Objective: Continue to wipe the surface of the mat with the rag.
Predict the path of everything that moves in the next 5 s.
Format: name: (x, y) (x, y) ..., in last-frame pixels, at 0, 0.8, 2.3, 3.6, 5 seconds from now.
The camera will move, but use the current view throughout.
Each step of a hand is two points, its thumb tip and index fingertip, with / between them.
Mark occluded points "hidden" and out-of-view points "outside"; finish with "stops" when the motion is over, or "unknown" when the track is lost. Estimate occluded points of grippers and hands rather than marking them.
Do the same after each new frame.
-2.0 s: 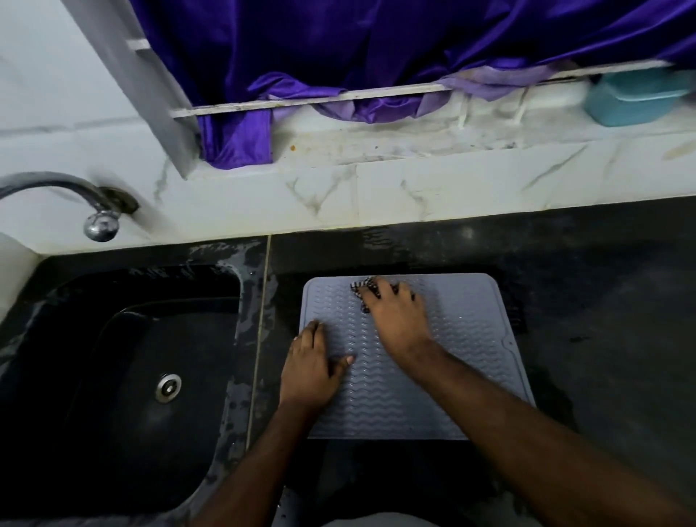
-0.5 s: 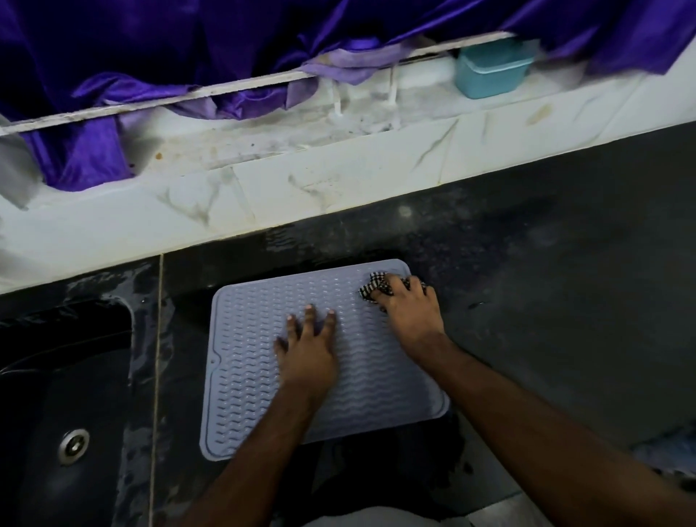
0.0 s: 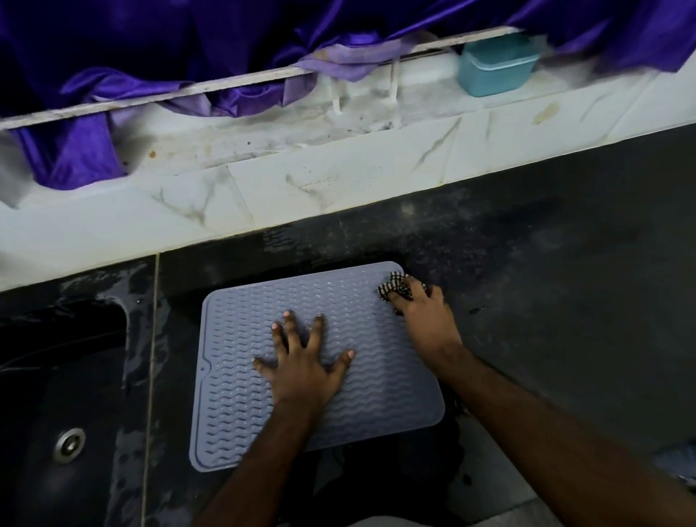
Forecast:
black-and-white checkered rag: (398, 287) (373, 289) (222, 332) (321, 316) (408, 303)
left hand: (352, 349)/(317, 314) (293, 360)/(257, 332) (223, 389)/(182, 362) (253, 370)/(182, 362) (361, 359)/(322, 321)
right hand: (404, 308)/(390, 291) (376, 309)/(369, 297) (243, 360)/(209, 329) (327, 337)/(309, 319) (408, 323)/(400, 312)

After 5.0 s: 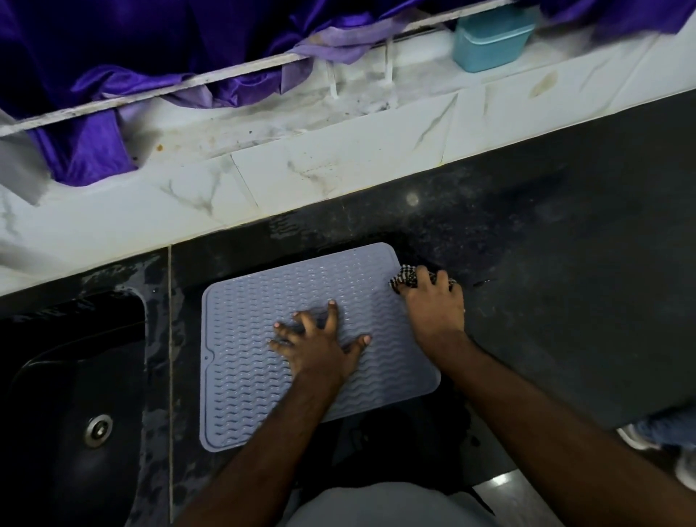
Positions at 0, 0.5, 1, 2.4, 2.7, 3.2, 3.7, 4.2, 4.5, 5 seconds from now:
black-and-white checkered rag: (411, 278) (308, 297) (221, 334) (329, 305) (333, 301) (374, 293) (414, 287) (390, 304) (295, 330) (220, 339)
left hand: (368, 333)/(329, 300) (293, 355)/(254, 331) (255, 386)/(221, 352) (293, 370)/(240, 338) (348, 361)/(305, 312) (360, 370)/(317, 308) (359, 369)/(316, 309) (343, 366)/(305, 321) (271, 376)/(238, 345) (232, 387)/(214, 358)
right hand: (412, 297)/(404, 288) (319, 315)/(301, 292) (229, 356)/(210, 337) (340, 326)/(319, 310) (341, 344)/(323, 311) (384, 315)/(368, 300) (419, 311)/(410, 298) (393, 331)/(387, 313) (304, 352)/(287, 329) (236, 375)/(209, 345)

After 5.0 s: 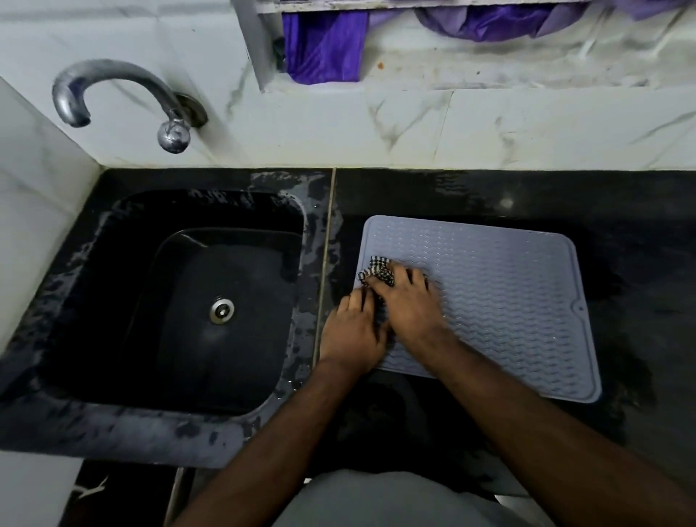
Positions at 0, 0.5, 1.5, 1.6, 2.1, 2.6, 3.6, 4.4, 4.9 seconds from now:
black-and-white checkered rag: (380, 272) (435, 277) (529, 290) (544, 292) (594, 305) (544, 305) (392, 284) (455, 300) (485, 301)
left hand: (387, 319)/(369, 286) (414, 319)/(375, 281) (525, 347)/(471, 275) (527, 346)/(473, 278) (527, 345)/(470, 278) (496, 339)/(453, 283) (385, 331)/(372, 294) (409, 332)/(371, 318) (485, 348)/(456, 297)
right hand: (384, 309)/(368, 273) (446, 303)/(429, 278) (530, 316)/(518, 291) (550, 313)/(534, 293) (602, 328)/(587, 313) (535, 330)/(536, 310) (392, 321)/(385, 281) (465, 328)/(453, 298) (490, 343)/(480, 298)

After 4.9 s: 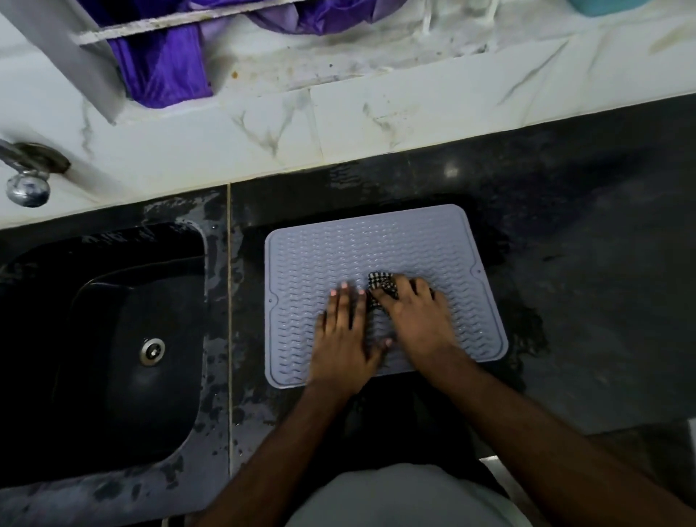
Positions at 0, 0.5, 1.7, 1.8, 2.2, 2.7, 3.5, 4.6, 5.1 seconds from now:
black-and-white checkered rag: (384, 287) (435, 280) (335, 307) (311, 312) (276, 312) (327, 308) (404, 300) (480, 288) (475, 289)
left hand: (387, 334)/(355, 290) (420, 332)/(382, 287) (329, 347)/(295, 309) (306, 350)/(272, 315) (285, 370)/(267, 340) (306, 343)/(275, 353) (320, 333)/(288, 321) (423, 348)/(378, 305) (397, 359)/(354, 323)
right hand: (395, 326)/(379, 285) (440, 298)/(433, 284) (343, 322)/(331, 305) (317, 328)/(306, 309) (287, 359)/(267, 319) (344, 330)/(328, 310) (415, 318)/(401, 305) (483, 299)/(485, 297) (473, 309)/(466, 303)

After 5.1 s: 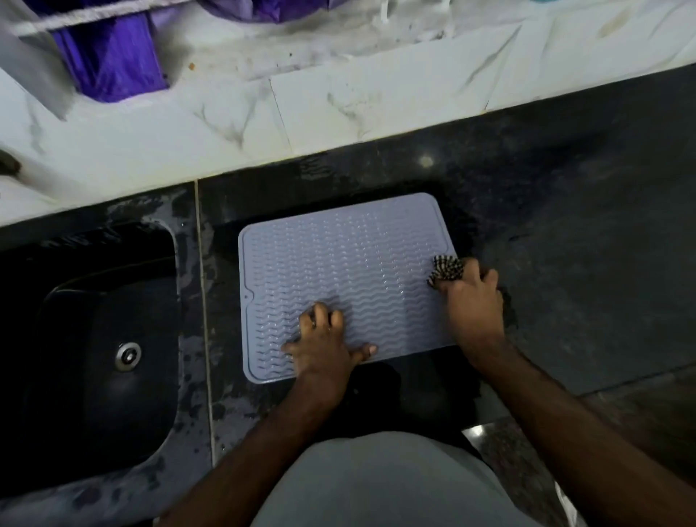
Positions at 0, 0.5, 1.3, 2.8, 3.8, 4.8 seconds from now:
black-and-white checkered rag: (447, 271) (462, 274) (284, 307) (343, 301) (473, 280) (257, 320)
left hand: (375, 343)/(332, 311) (370, 341)/(327, 305) (270, 353)/(256, 338) (364, 341)/(314, 286) (362, 337)/(399, 284) (270, 365)/(230, 313)
right hand: (446, 290)/(440, 285) (466, 293)/(462, 291) (293, 330)/(273, 309) (351, 322)/(348, 315) (473, 292)/(474, 289) (270, 350)/(245, 316)

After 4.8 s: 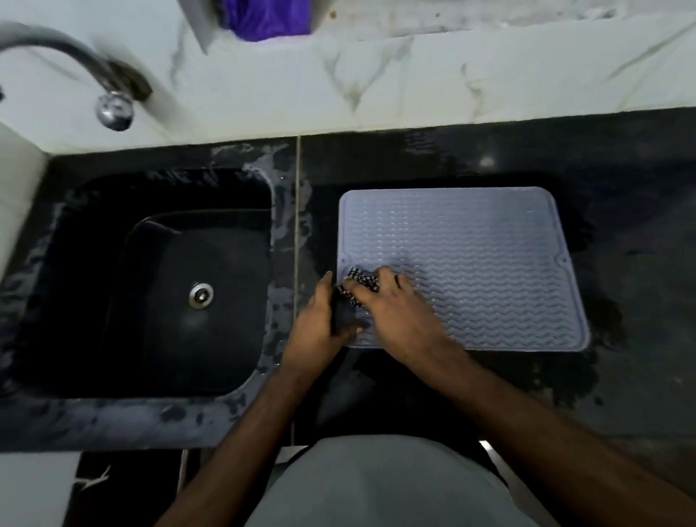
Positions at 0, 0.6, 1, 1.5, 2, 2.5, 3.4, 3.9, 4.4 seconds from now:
black-and-white checkered rag: (360, 284) (380, 293) (425, 292) (450, 291) (507, 291) (524, 291) (602, 298) (476, 282) (368, 295)
left hand: (361, 331)/(329, 272) (363, 329)/(342, 264) (360, 317)/(346, 262) (454, 334)/(400, 245) (449, 330)/(407, 246) (532, 337)/(496, 252) (528, 335)/(514, 261) (439, 315)/(411, 259) (371, 336)/(347, 267)
right hand: (369, 315)/(348, 278) (393, 318)/(368, 299) (437, 310)/(411, 300) (453, 314)/(445, 304) (519, 312)/(500, 298) (529, 319)/(515, 299) (613, 324)/(591, 305) (492, 314)/(466, 277) (372, 324)/(353, 293)

